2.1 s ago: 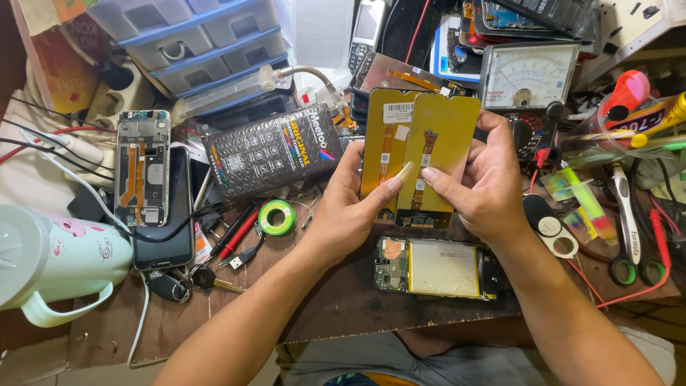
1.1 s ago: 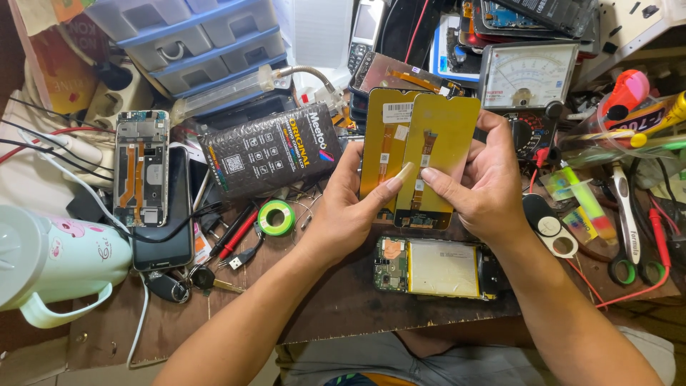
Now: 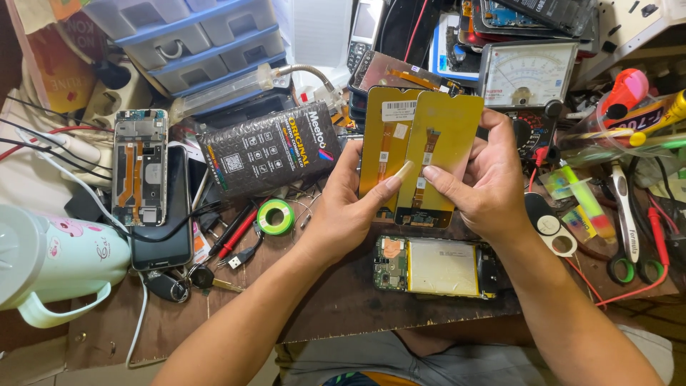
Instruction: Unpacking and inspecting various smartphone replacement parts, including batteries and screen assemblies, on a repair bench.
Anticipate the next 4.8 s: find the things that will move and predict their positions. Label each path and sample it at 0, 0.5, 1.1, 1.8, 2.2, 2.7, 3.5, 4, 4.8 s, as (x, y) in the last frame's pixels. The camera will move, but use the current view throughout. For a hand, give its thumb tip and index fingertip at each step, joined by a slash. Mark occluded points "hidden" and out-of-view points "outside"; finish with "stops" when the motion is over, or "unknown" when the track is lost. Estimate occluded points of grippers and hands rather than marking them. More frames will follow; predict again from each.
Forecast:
Meetoo replacement screen with yellow back and barcode label: (386, 153) (332, 123) (321, 120) (339, 124) (349, 134) (335, 124) (325, 124) (326, 126) (342, 153)
plain yellow-backed phone screen: (438, 159) (527, 98) (394, 73) (379, 80) stops
silver phone battery with yellow edges: (443, 268) (443, 268) (443, 268) (443, 268) (443, 268) (444, 270) (468, 219) (420, 80) (399, 77)
left hand: (398, 177)/(393, 149) (350, 142)/(336, 122) (338, 135)/(323, 120) (355, 144)/(340, 125) (366, 156)/(350, 136) (352, 143)/(335, 122) (343, 141)/(327, 120) (345, 140)/(330, 121) (355, 153)/(344, 120)
right hand: (429, 171)/(462, 120) (510, 109)/(565, 55) (406, 84)/(374, 40) (447, 133)/(444, 83) (455, 309)/(453, 255) (458, 300)/(453, 260) (512, 225)/(498, 213) (446, 75)/(442, 68) (422, 83)/(426, 56)

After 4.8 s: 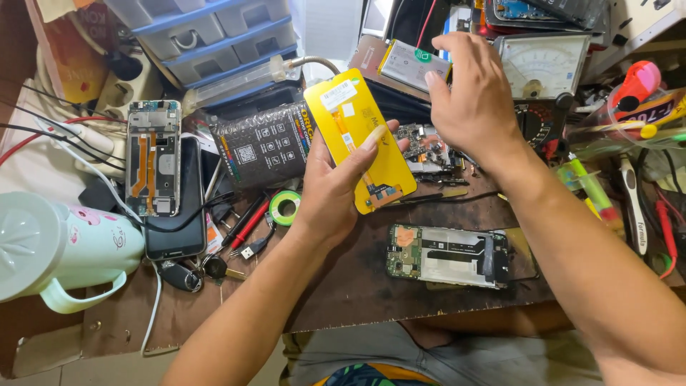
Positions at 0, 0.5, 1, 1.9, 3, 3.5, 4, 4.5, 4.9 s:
Meetoo replacement screen with yellow back and barcode label: (359, 140) (390, 153) (393, 160) (388, 154) (407, 141) (432, 166) (518, 146) (504, 158) (496, 167)
opened phone chassis with green circuit board: (447, 256) (447, 256) (447, 255) (502, 201) (382, 197) (397, 214) (381, 194) (376, 185) (369, 192)
left hand: (373, 140)/(360, 108) (409, 169)/(403, 133) (409, 166)/(405, 138) (378, 142)/(374, 122) (359, 159)/(404, 144) (374, 172)/(429, 172) (381, 169)/(403, 126) (379, 143)/(329, 124) (370, 156)/(366, 134)
right hand: (436, 73)/(440, 45) (462, 193)/(457, 176) (439, 304)/(446, 229) (518, 253)/(532, 191) (472, 212)/(480, 152) (441, 197)/(444, 154) (503, 158)/(511, 130) (507, 158)/(500, 131) (539, 148)/(478, 129)

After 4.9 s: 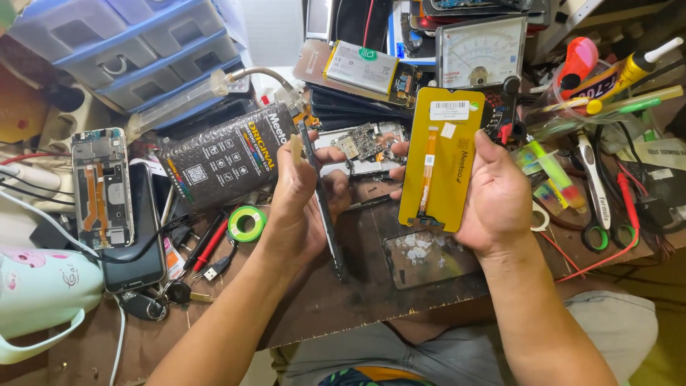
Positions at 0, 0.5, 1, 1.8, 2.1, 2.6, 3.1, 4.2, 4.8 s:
Meetoo replacement screen with yellow back and barcode label: (442, 160) (427, 163) (429, 175) (432, 197) (424, 189) (424, 182) (425, 165) (368, 179) (363, 180)
opened phone chassis with green circuit board: (320, 198) (302, 205) (334, 191) (314, 180) (322, 185) (329, 187) (345, 181) (357, 185) (352, 185)
left hand: (302, 165)/(311, 140) (272, 159)/(333, 126) (316, 164)/(313, 117) (290, 157)/(290, 106) (304, 171)/(302, 106) (316, 185)/(312, 107) (342, 198)/(317, 112) (372, 218)/(344, 133) (368, 214)/(338, 129)
right hand: (479, 137)/(421, 123) (473, 135)/(398, 135) (445, 163)/(421, 148) (435, 210)/(432, 154) (422, 210)/(429, 143) (421, 214)/(430, 137) (420, 205)/(434, 119) (363, 229)/(377, 153) (365, 232)/(371, 161)

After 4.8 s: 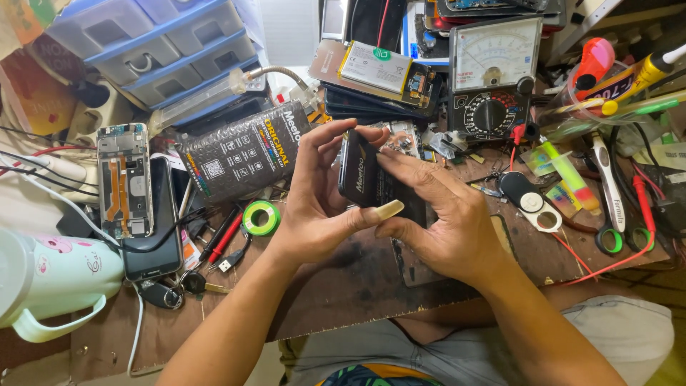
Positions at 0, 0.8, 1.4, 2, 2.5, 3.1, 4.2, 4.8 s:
Meetoo replacement screen with yellow back and barcode label: (377, 177) (372, 164) (377, 169) (377, 168) (357, 176) (367, 188) (371, 211) (380, 181)
opened phone chassis with green circuit board: (367, 182) (370, 170) (375, 175) (375, 174) (356, 180) (365, 191) (371, 213) (384, 182)
left hand: (382, 210)/(354, 127) (327, 156)/(307, 119) (334, 162)/(321, 137) (342, 166)/(321, 138) (318, 148)/(312, 116) (341, 160)/(337, 132) (365, 170)/(360, 142) (354, 177)/(347, 115)
right hand: (377, 229)/(385, 159) (443, 190)/(436, 176) (461, 184)/(441, 184) (453, 193)/(435, 191) (420, 216)/(401, 212) (415, 208)/(419, 191) (395, 249)/(408, 249) (403, 246)/(417, 229)

